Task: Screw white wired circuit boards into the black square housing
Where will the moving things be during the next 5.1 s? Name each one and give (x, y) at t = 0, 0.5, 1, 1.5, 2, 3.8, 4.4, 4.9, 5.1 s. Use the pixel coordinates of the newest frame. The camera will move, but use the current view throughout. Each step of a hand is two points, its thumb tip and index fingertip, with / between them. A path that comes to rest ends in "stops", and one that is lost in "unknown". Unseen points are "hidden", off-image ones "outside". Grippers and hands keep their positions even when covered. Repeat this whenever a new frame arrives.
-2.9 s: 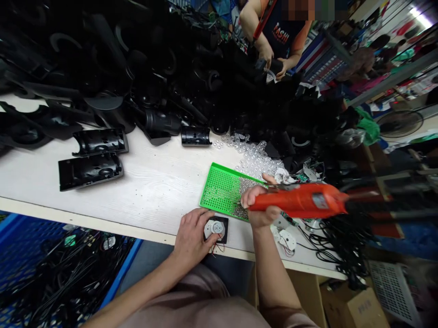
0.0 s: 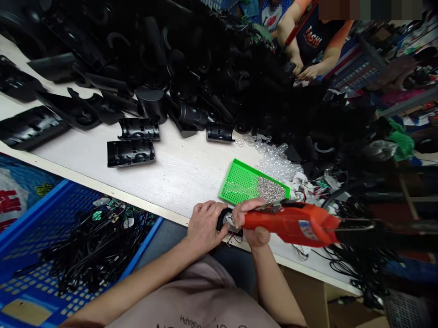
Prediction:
orange electric screwdriver: (291, 224) (317, 207) (268, 177) (319, 182) (319, 208) hidden (271, 175) (297, 177) (363, 228)
left hand: (227, 223)/(228, 210) (226, 224)/(227, 209) (226, 223)/(228, 209) (226, 222)/(223, 208) (228, 224)/(225, 225) (231, 230)/(229, 210) (230, 227)/(230, 208) stops
right hand: (261, 230)/(245, 210) (287, 216)/(265, 187) (250, 184)/(235, 172) (299, 193)/(266, 165) (316, 236)/(269, 191) unknown

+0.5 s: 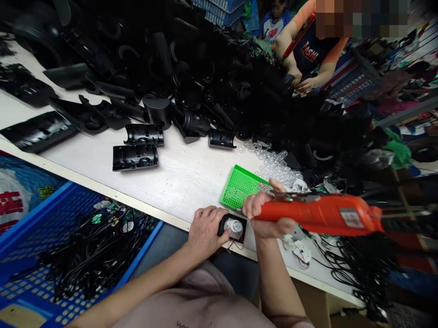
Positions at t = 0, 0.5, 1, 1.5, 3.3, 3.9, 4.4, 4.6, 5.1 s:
orange electric screwdriver: (316, 214) (268, 183) (318, 189) (319, 215) hidden (271, 181) (297, 184) (362, 235) (312, 242)
left hand: (226, 230)/(228, 215) (226, 229)/(228, 214) (227, 228)/(224, 213) (229, 230)/(226, 230) (232, 236)/(230, 216) (231, 233)/(231, 213) stops
right hand: (287, 222)/(266, 193) (251, 190)/(237, 178) (298, 199)/(267, 172) (315, 241)/(269, 197) unknown

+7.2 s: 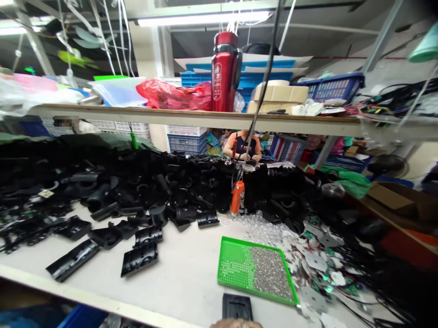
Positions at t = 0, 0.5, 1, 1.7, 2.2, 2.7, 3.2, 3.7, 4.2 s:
clear plastic lens: hidden hidden hidden hidden hidden hidden outside (239, 312) (244, 302)
black square housing: (237, 308) (237, 308) (237, 308) (237, 308) (237, 308) (237, 308) (237, 308) (243, 314) (246, 303)

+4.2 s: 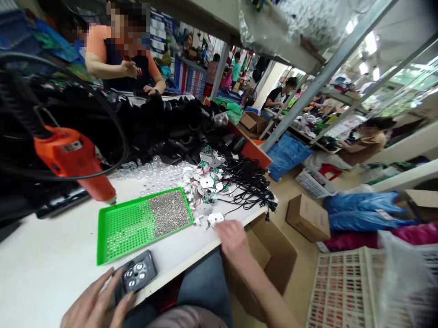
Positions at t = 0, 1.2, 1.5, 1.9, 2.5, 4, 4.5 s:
white wired circuit board assembly: (216, 219) (208, 230) (208, 230) (206, 234) (202, 232) (140, 279) (139, 280)
black square housing: (136, 275) (142, 266) (142, 266) (142, 266) (142, 266) (136, 280) (133, 282)
left hand: (127, 294)/(122, 266) (213, 229)/(215, 227) (214, 228)/(214, 228) (214, 233)/(215, 230) (200, 234)/(205, 222) (136, 295)/(124, 271) (134, 303)/(127, 270)
right hand: (221, 233)/(212, 229) (254, 206)/(247, 201) (263, 196)/(257, 195) (256, 193)/(252, 196) (264, 196)/(260, 190) (145, 280)/(139, 278) (144, 287)/(136, 281)

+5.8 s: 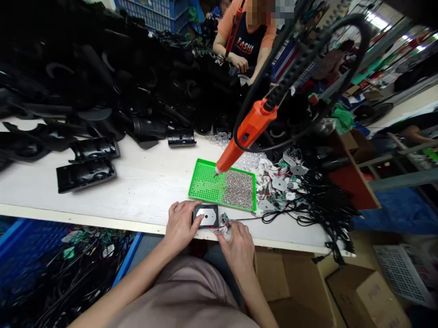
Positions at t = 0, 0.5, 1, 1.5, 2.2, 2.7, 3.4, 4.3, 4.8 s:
orange electric screwdriver: (246, 135) (246, 135) (246, 135) (246, 135) (246, 135) (246, 135) (246, 135) (256, 166) (247, 167)
right hand: (220, 229)/(228, 222) (235, 231)/(236, 219) (228, 220)/(226, 206) (216, 219)/(208, 211) (213, 231)/(195, 223) (203, 221)/(199, 213) (225, 152)/(266, 122) (245, 178)/(232, 164) (235, 178)/(221, 174)

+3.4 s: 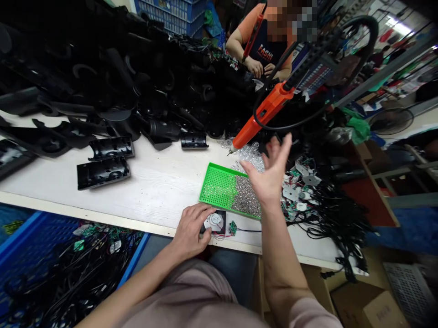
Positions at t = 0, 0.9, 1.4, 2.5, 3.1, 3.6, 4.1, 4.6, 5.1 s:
orange electric screwdriver: (264, 115) (276, 178) (264, 176) (259, 203) (257, 175) (248, 176) (250, 198) (235, 206) (267, 190)
left hand: (208, 227)/(215, 210) (215, 221)/(217, 212) (214, 221)/(217, 213) (215, 223)/(217, 213) (215, 222)/(217, 213) (215, 222)/(217, 213) (215, 223)/(210, 207) (212, 221)/(211, 208) (217, 225)/(211, 208)
right hand: (243, 159)/(288, 132) (263, 188)/(246, 171) (250, 186)/(234, 180) (241, 215)/(231, 204) (246, 184)/(238, 170) (232, 183)/(229, 172) (244, 215)/(224, 190) (219, 219)/(213, 209) (249, 201)/(239, 177)

